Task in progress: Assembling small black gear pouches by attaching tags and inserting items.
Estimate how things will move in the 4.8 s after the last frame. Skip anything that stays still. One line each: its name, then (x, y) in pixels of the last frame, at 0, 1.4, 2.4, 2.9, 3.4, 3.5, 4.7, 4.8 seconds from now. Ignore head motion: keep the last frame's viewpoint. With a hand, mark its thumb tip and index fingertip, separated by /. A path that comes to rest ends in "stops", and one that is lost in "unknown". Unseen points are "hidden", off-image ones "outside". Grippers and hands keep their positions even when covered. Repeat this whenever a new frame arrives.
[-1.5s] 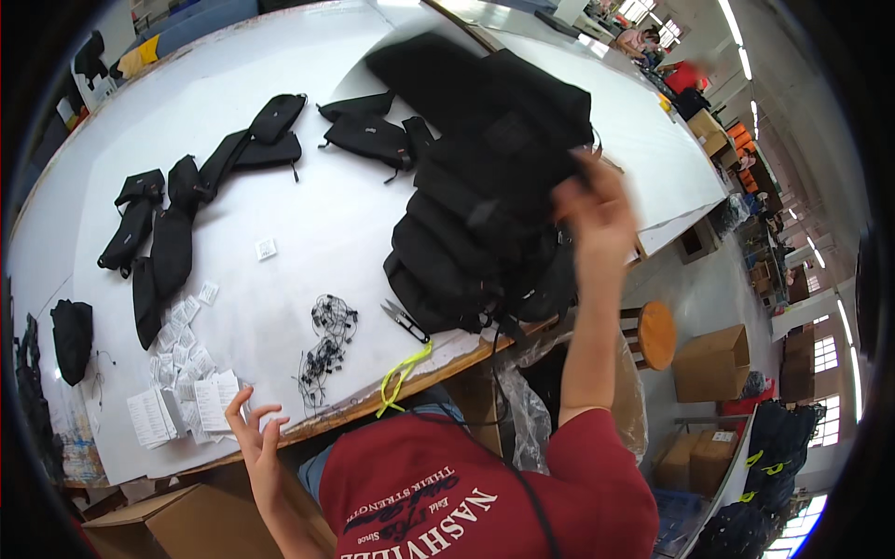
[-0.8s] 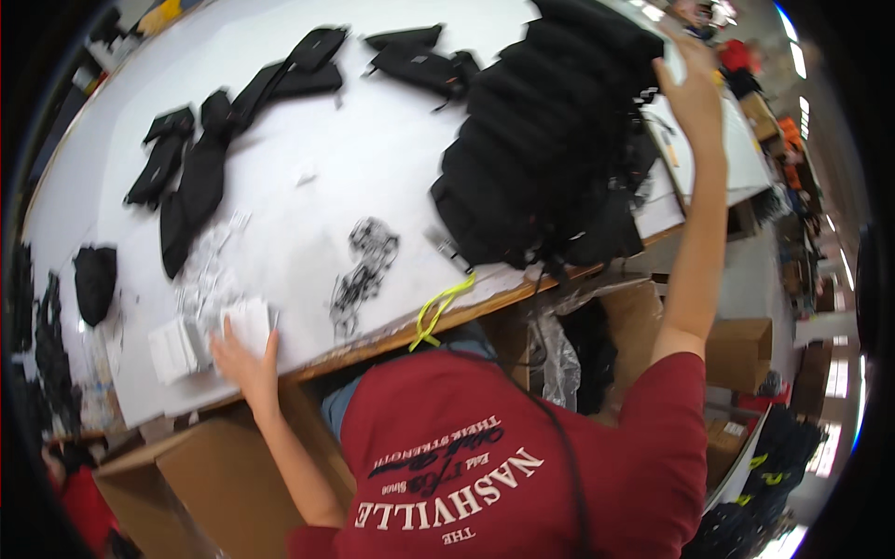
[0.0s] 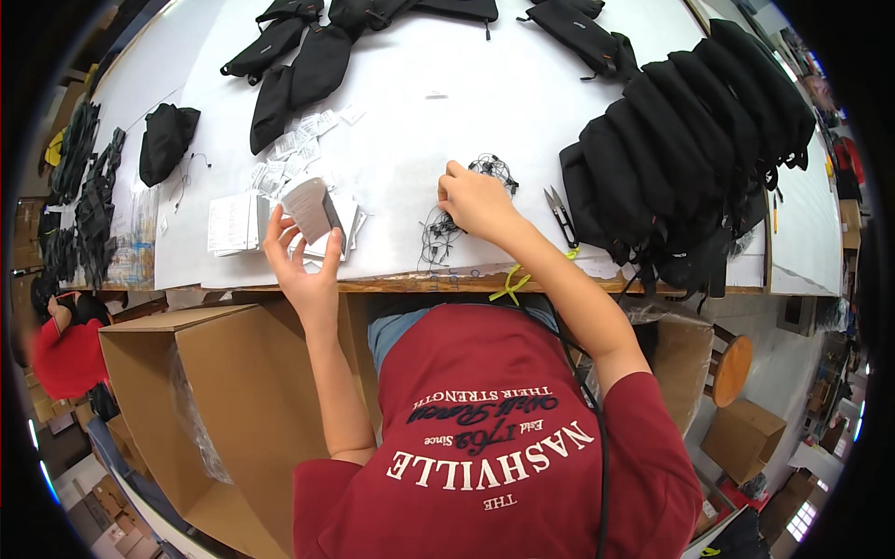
folded black and white hang tag: (313, 210) (440, 302) (443, 291) (444, 295) (428, 279) (407, 274) (436, 272) (433, 252)
black tag string: (450, 212) (437, 239) (442, 247) (438, 251) (470, 248) (468, 246) (435, 246) (432, 230)
left hand: (339, 232)/(284, 207) (448, 275)/(428, 252) (440, 267)/(417, 260) (438, 264)/(418, 260) (430, 267)/(409, 261) (444, 273)/(414, 259) (427, 245)/(427, 247) (422, 205)/(420, 205)
right hand: (444, 202)/(450, 194) (454, 270)/(437, 229) (457, 263)/(444, 237) (454, 267)/(440, 243) (480, 250)/(465, 211) (476, 253)/(466, 207) (445, 247)/(449, 256) (445, 235)/(447, 247)

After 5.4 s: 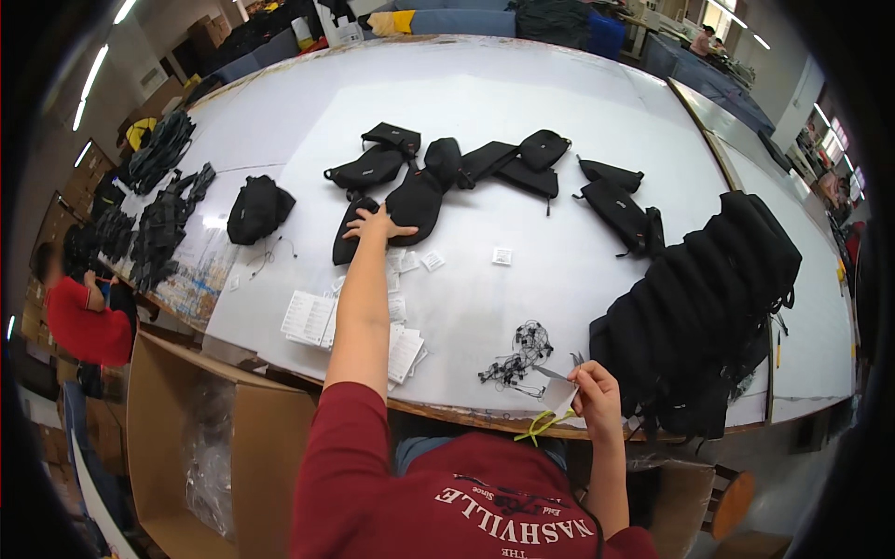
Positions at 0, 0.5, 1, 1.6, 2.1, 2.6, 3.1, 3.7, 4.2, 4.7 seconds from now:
black zip pouch: (352, 232) (348, 237) (481, 336) (465, 346) (463, 350) (464, 350) (468, 357) (468, 357) (468, 357) (447, 366)
black zip pouch: (414, 207) (411, 187) (506, 265) stops
folded black and white hang tag: (555, 386) (559, 388) (536, 396) (539, 403) (530, 348) (510, 370) (503, 390) (497, 389) (498, 397) (507, 447)
black tag string: (573, 372) (572, 374) (553, 369) (530, 389) (519, 363) (484, 385) (494, 393) (504, 401) (501, 413) hidden
left hand: (414, 233)/(379, 202) (380, 218)/(371, 209) (443, 340)/(465, 307) (495, 396)/(506, 386) (474, 395)/(468, 394) (476, 392)/(476, 386) (455, 389)/(455, 389) (494, 408)/(491, 406) (493, 416)/(489, 416) (507, 455)/(504, 450)
right hand: (578, 372)/(569, 378) (580, 372)/(570, 380) (558, 379)/(548, 388) (549, 390)/(543, 394) (536, 361)/(534, 358) (498, 393)/(497, 386) (531, 387)/(532, 380) (512, 398)/(515, 386) (505, 411)/(510, 397) (449, 414)/(460, 382)

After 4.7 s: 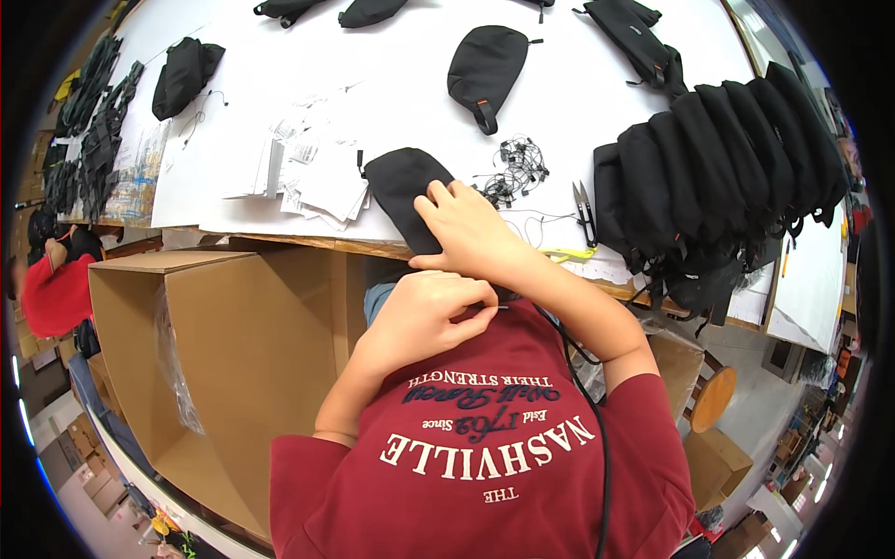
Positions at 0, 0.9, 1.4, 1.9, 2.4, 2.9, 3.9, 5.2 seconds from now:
black zip pouch: (410, 193) (465, 220) (455, 233) (444, 223) (427, 211) (444, 210) (450, 287) (499, 270)
folded black and white hang tag: (492, 302) hidden hidden hidden (488, 247) (497, 230) (623, 178) hidden
left hand: (492, 312)/(488, 306) (430, 241)/(435, 228) (429, 245)/(439, 232) (416, 243)/(429, 226) (405, 237)/(404, 227) (412, 244)/(406, 230) (425, 313)/(414, 296) (494, 307)/(500, 292)
right hand: (419, 255)/(431, 214) (512, 236)/(517, 224) (513, 257)/(511, 245) (503, 252)/(501, 238) (575, 238)/(573, 240) (548, 232)/(554, 227) (651, 203)/(617, 189) (528, 276)/(548, 270)

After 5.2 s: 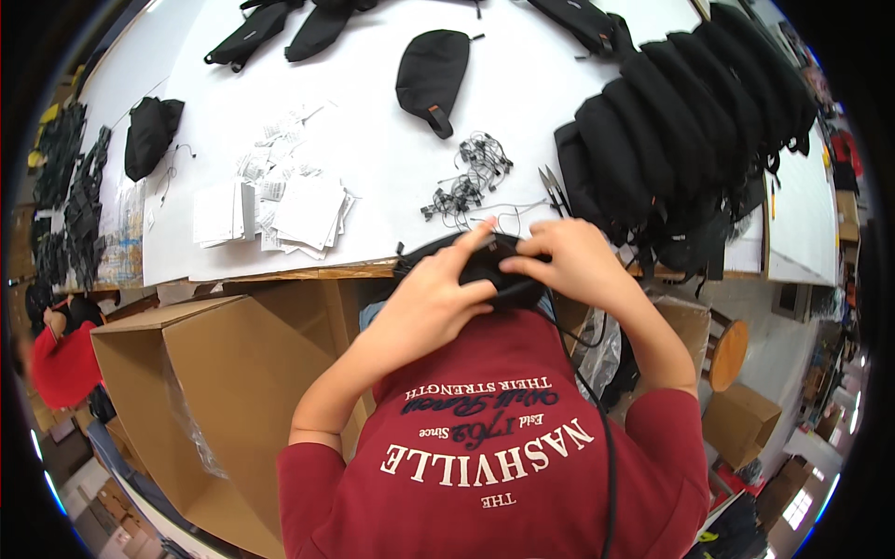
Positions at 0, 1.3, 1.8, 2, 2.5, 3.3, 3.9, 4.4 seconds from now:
black zip pouch: (475, 273) (442, 201) (367, 196) (371, 192) (466, 254) (396, 217) (442, 215) (457, 259)
left hand: (482, 309)/(484, 294) (416, 194)/(388, 156) (371, 204)/(383, 176) (365, 201)/(372, 177) (465, 247)/(466, 213) (373, 190)/(404, 189) (379, 244)/(375, 208) (356, 256)/(365, 241)
right hand: (510, 273)/(530, 263) (505, 249)/(522, 234) (472, 218)/(474, 199) (504, 204)/(501, 182) (511, 179)/(504, 149) (447, 294)/(453, 287) (492, 255)/(465, 211) (521, 267)/(513, 228)

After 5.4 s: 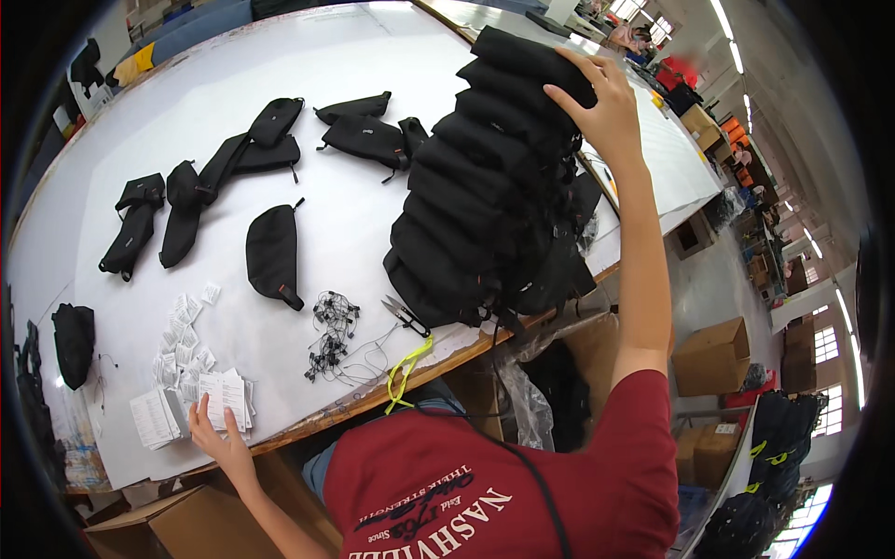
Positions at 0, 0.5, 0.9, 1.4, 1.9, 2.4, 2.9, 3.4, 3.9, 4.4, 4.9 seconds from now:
black zip pouch: (534, 63) (530, 68) (529, 74) (532, 82) (519, 82) stops
folded black and white hang tag: (224, 398) (226, 399) (208, 400) (209, 401) (211, 403) (234, 400) (251, 393) (286, 388) (307, 399) (311, 407) (347, 424)
black tag string: hidden hidden hidden hidden (362, 352) (361, 349) (344, 309) (317, 355) (309, 380) (315, 384) (325, 405)
left hand: (224, 412)/(205, 398) (245, 413)/(207, 397) (229, 408)/(194, 396) unknown
right hand: (549, 87)/(559, 52) (553, 88)/(569, 53) (563, 95)/(577, 66) (571, 90)/(582, 68) (481, 208)/(486, 195) (379, 345)/(386, 338) (361, 292)/(368, 288) (319, 339)/(321, 329) (317, 384)/(317, 366) (322, 388)/(320, 374) (332, 407)/(338, 401)

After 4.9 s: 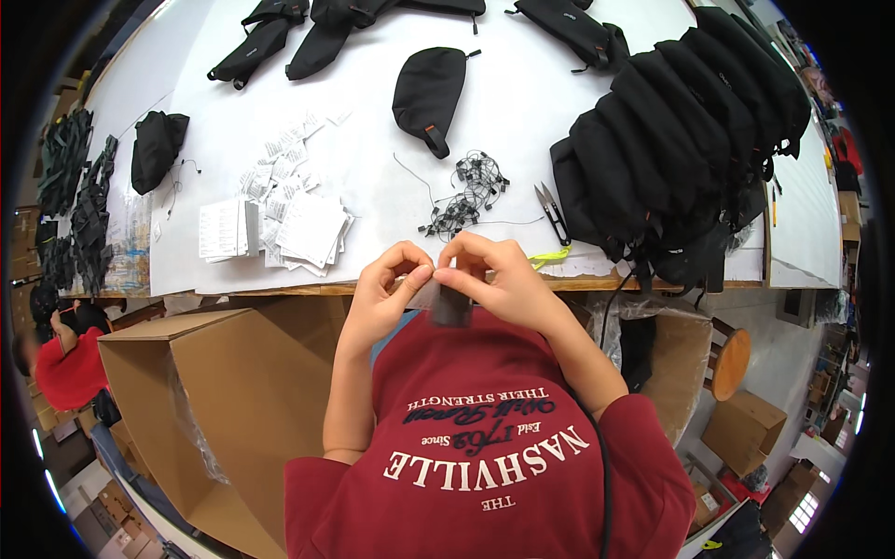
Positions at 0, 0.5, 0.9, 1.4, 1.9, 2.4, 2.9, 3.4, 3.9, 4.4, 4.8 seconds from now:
black zip pouch: (428, 92) (426, 94) (452, 163) (447, 174) (436, 180) (436, 179) (434, 180) (433, 184) stops
folded black and white hang tag: (447, 300) (463, 248) (476, 235) (463, 250) (448, 268) (439, 272) (440, 273) (448, 268) (451, 277) (439, 293) (447, 297)
black tag string: (434, 270) (472, 240) (478, 218) (460, 228) (453, 231) (426, 236) (430, 240) (426, 243) (430, 250) (455, 251) (445, 263)
left hand: (427, 266)/(430, 267) (451, 163)/(441, 160) (462, 214)/(468, 203) (441, 227)/(441, 221) (430, 235)/(431, 232) (415, 238)/(421, 226) (427, 245)/(428, 245) (411, 244)/(411, 247) (419, 243)/(418, 248) (438, 247)/(438, 254) (439, 246)/(437, 255)
right hand: (442, 275)/(450, 271) (474, 245)/(475, 250) (490, 229)/(489, 225) (475, 249)/(475, 233) (473, 230)/(470, 225) (439, 232)/(433, 240) (440, 239)/(443, 240) (439, 231)/(442, 234) (438, 258)/(448, 259) (460, 267)/(466, 271) (444, 283)/(452, 284)

